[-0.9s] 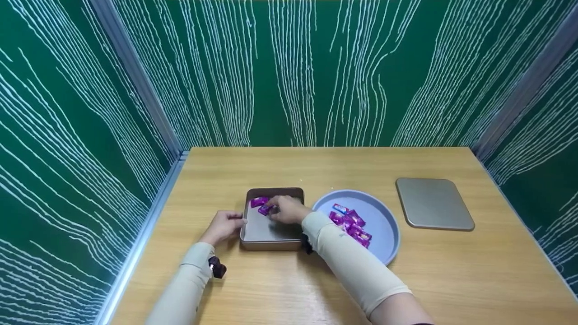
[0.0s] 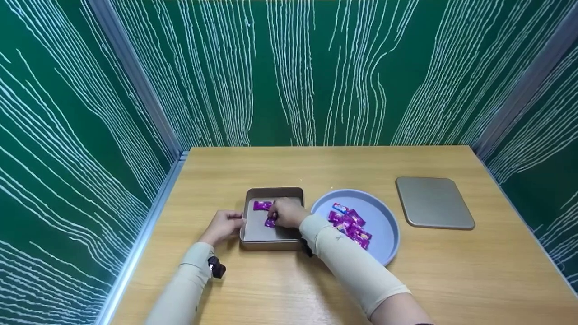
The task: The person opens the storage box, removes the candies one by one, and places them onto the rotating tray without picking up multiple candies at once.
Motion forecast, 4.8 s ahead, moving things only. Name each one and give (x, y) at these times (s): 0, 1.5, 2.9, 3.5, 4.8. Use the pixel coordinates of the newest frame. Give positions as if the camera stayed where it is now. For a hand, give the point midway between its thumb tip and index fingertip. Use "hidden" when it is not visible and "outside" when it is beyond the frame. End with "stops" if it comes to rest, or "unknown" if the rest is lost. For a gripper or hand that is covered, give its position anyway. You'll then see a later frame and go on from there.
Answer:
purple wrapped candy: (270, 222) (271, 211) (337, 203) (340, 209) hidden
right hand: (284, 220) (289, 210) (353, 204) (358, 211) (308, 191)

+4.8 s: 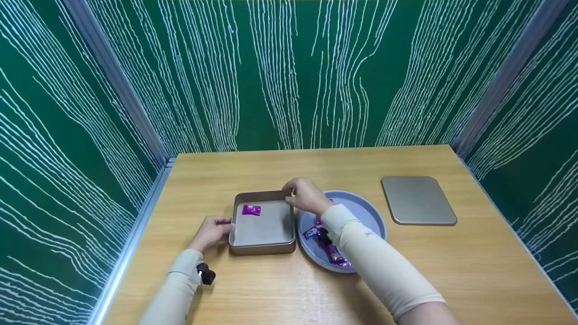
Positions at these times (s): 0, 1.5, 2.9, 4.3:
purple wrapped candy: (251, 210) (252, 210) (257, 217) (289, 204)
right hand: (296, 194) (263, 213) (274, 220) (300, 206)

